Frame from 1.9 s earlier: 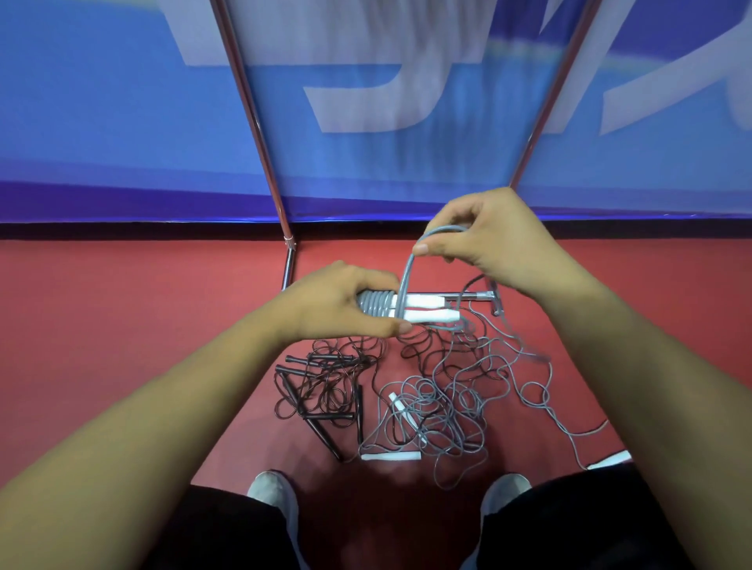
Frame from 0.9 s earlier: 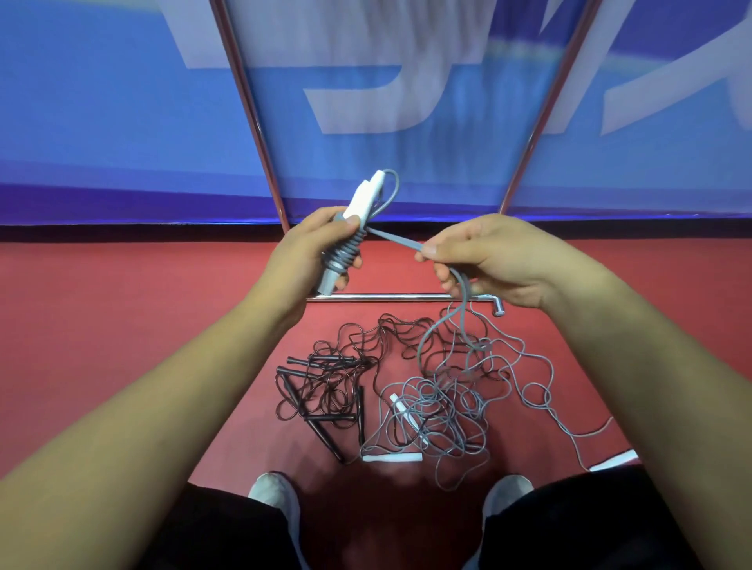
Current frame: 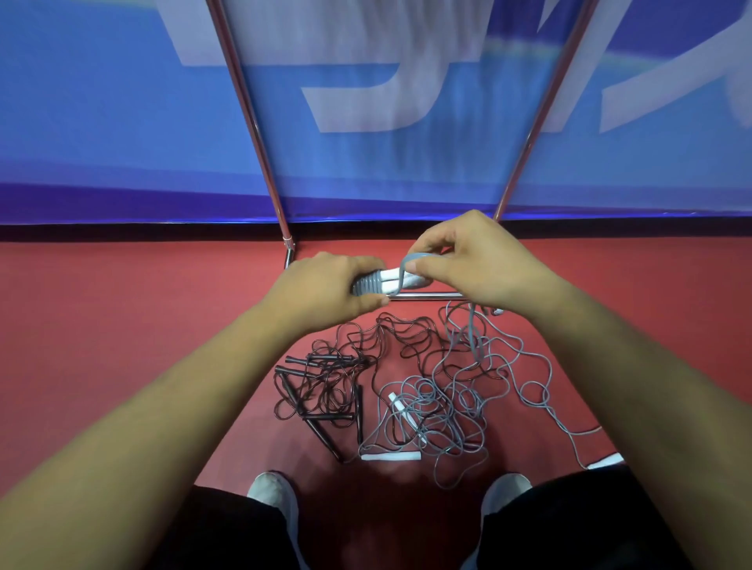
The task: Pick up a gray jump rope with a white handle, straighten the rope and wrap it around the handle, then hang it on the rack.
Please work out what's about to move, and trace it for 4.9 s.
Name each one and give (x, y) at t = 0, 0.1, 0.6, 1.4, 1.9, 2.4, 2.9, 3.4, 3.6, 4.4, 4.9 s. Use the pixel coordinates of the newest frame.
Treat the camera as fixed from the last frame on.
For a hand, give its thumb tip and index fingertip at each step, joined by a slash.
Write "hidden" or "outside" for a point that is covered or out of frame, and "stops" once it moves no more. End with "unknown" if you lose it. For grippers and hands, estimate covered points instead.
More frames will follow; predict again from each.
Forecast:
gray jump rope with white handles: (376, 282) (380, 293) (387, 281) (354, 252) (364, 258) (381, 276) (377, 246) (350, 246) (350, 252) (379, 308) (394, 297)
left hand: (390, 295)/(390, 268) (402, 306)/(397, 278) (409, 294)/(411, 284) (364, 232)/(375, 224) (377, 268)/(376, 244) (411, 287)/(388, 264) (391, 262)/(399, 251) (355, 209)/(375, 218) (355, 220)/(375, 233) (407, 287)/(410, 282) (429, 309)/(427, 307)
right hand: (410, 263)/(409, 271) (407, 265)/(408, 272) (425, 242)/(433, 242) (428, 250)/(425, 265) (409, 271)/(417, 279) (423, 241)/(430, 249) (435, 237)/(428, 234) (435, 250)/(425, 250) (438, 260)/(426, 263) (418, 279)/(416, 289) (410, 275)/(419, 270)

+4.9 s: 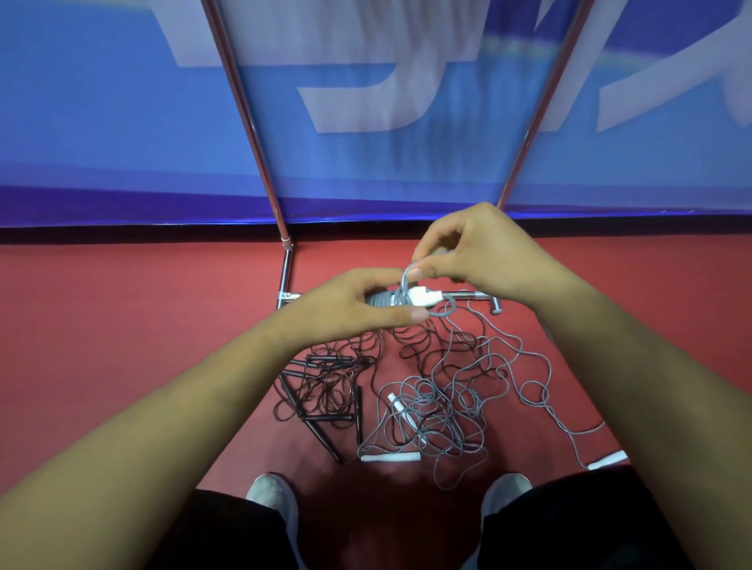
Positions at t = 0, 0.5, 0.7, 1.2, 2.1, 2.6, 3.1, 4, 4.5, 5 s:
gray jump rope with white handles: (391, 299) (369, 278) (361, 270) (360, 296) (374, 287) (358, 274) (346, 279) (401, 302) (370, 285) (363, 277)
left hand: (426, 310)/(424, 308) (380, 234)/(393, 245) (366, 227)/(390, 234) (389, 273)/(393, 260) (389, 240)/(405, 248) (364, 215)/(388, 234) (358, 232)/(367, 240) (432, 313)/(434, 312) (382, 227)/(399, 233) (368, 217)/(386, 228)
right hand: (407, 276)/(416, 271) (429, 255)/(429, 271) (432, 249)/(429, 271) (415, 290)/(418, 296) (425, 257)/(422, 264) (428, 259)/(434, 285) (419, 268)/(417, 286) (418, 260)/(424, 264) (414, 246)/(436, 251) (417, 246)/(402, 216)

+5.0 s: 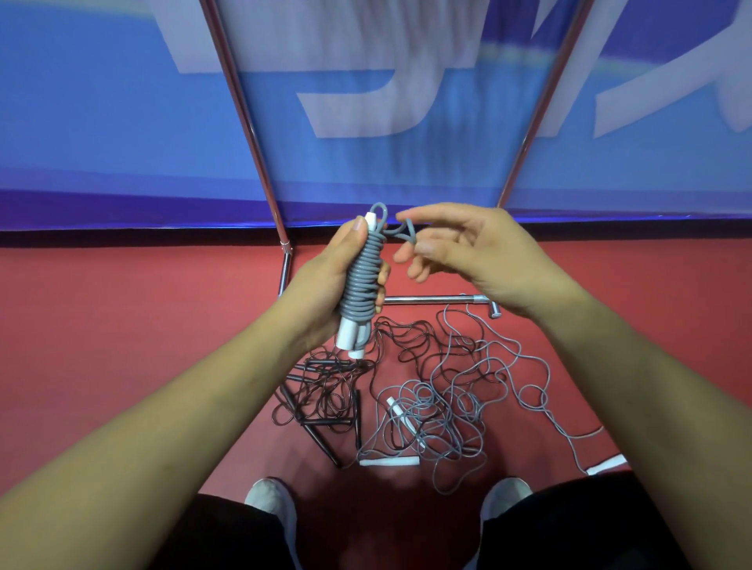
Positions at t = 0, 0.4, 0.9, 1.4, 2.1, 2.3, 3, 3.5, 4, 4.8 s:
gray jump rope with white handles: (362, 282) (369, 288) (370, 274) (384, 251) (379, 230) (379, 238) outside outside outside outside
left hand: (367, 223)/(384, 234) (373, 228)/(395, 230) (383, 240)/(387, 231) (399, 252)/(404, 235) (395, 228)/(396, 213) (398, 179)/(403, 172) outside outside outside (396, 147)/(389, 144)
right hand: (415, 252)/(400, 222) (414, 219)/(410, 203) (407, 233)/(404, 242) (418, 229)/(410, 237) (426, 202)/(426, 200) (454, 141)/(452, 143) outside outside outside (467, 132)/(485, 130)

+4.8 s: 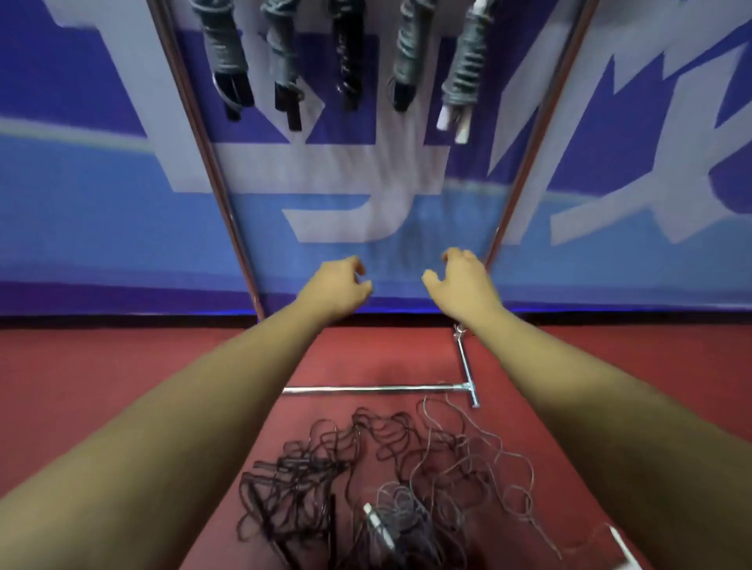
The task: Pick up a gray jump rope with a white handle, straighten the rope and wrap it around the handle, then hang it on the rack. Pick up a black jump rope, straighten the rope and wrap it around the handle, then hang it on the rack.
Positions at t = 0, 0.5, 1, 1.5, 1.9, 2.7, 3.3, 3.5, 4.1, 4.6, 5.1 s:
black jump rope: (382, 435) (382, 435) (338, 450) (332, 428) (318, 395) (336, 362) (336, 348) (349, 380) (366, 359) (373, 301) (369, 337)
left hand: (365, 284)/(360, 277) (321, 418)/(315, 412) (313, 459)/(330, 442) (321, 425)/(321, 424) (317, 409)/(312, 419) (315, 369)/(306, 383) (296, 384)/(290, 386) (325, 386)/(321, 397) (335, 386)/(324, 387) (309, 405)/(309, 407) (340, 436)/(336, 433)
right hand: (429, 272)/(446, 267) (375, 412)/(390, 406) (345, 469)/(354, 457) (329, 440)/(333, 452) (322, 393)/(323, 411) (325, 409)/(328, 396) (390, 416)/(399, 370) (349, 419)/(353, 410) (387, 407)/(404, 337) (442, 343)/(441, 358) (394, 350)/(391, 377)

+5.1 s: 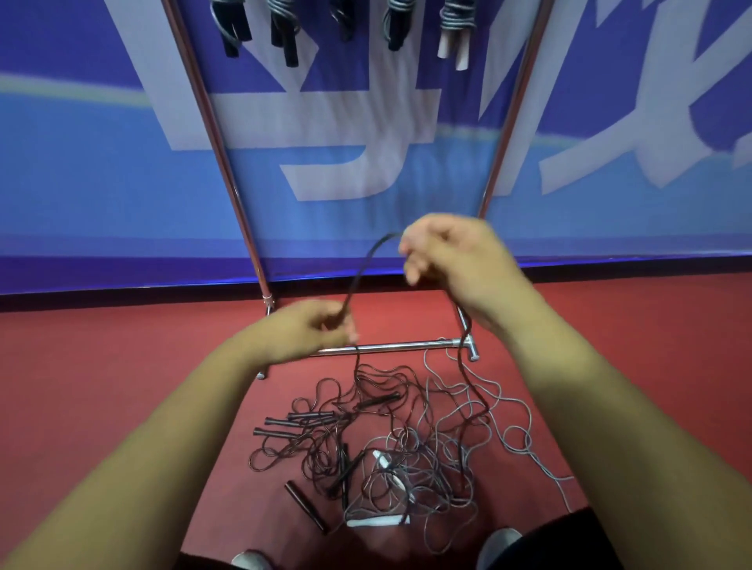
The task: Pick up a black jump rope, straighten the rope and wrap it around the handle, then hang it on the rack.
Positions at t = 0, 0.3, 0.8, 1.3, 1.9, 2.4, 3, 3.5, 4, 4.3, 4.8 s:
black jump rope: (376, 247) (378, 239) (365, 287) (382, 264) (380, 272) (358, 306) (361, 310) (360, 313) (373, 289) (364, 266) (360, 287)
left hand: (354, 338)/(350, 336) (317, 309)/(317, 306) (355, 304)/(352, 305) (345, 290)/(336, 294) (316, 345)/(315, 357) (360, 319)/(350, 324) (347, 299)/(339, 312) (346, 300)/(338, 312) (311, 343)/(311, 353) (347, 318)/(343, 332) (330, 372)/(323, 378)
right hand: (402, 237)/(401, 260) (441, 263)/(440, 280) (374, 279)/(374, 300) (425, 313)/(437, 244) (457, 220)/(447, 241) (365, 301)/(372, 319) (367, 331)/(367, 277) (343, 336)/(351, 346) (443, 244)/(433, 266) (420, 355)/(416, 276) (413, 243)/(420, 252)

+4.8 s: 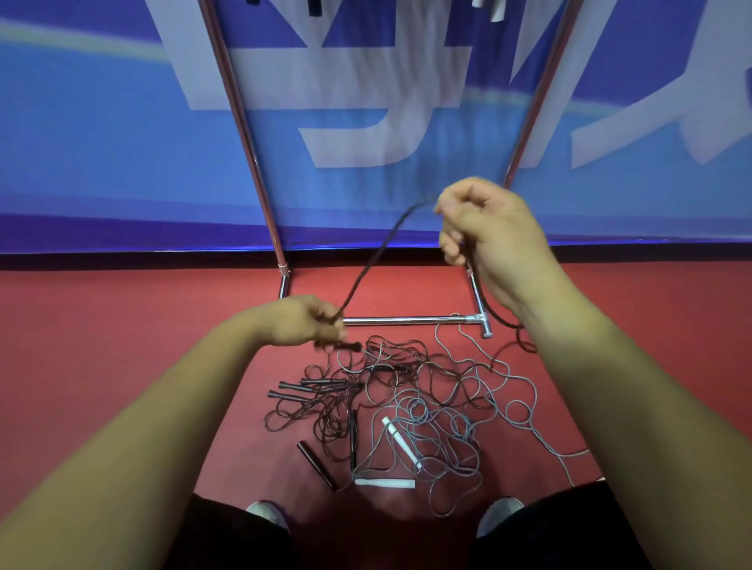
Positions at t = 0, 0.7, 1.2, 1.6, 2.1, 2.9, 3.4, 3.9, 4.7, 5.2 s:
black jump rope: (380, 251) (391, 271) (358, 262) (351, 267) (309, 243) (335, 249) (316, 246) (326, 229) (315, 187) (278, 158)
left hand: (346, 336)/(338, 342) (316, 314)/(318, 311) (327, 278)/(337, 273) (367, 263)/(371, 254) (311, 234)/(301, 237) (355, 252)/(350, 267) (322, 257)/(322, 258) (346, 237)/(341, 247) (332, 206)/(340, 204) (291, 158)/(283, 172)
right hand: (437, 206)/(444, 214) (514, 225)/(515, 239) (501, 251)/(500, 265) (407, 304)/(400, 314) (445, 335)/(452, 343) (402, 308)/(409, 308) (410, 308)/(422, 311) (414, 306)/(430, 317) (393, 257)/(397, 268) (458, 295)/(472, 307)

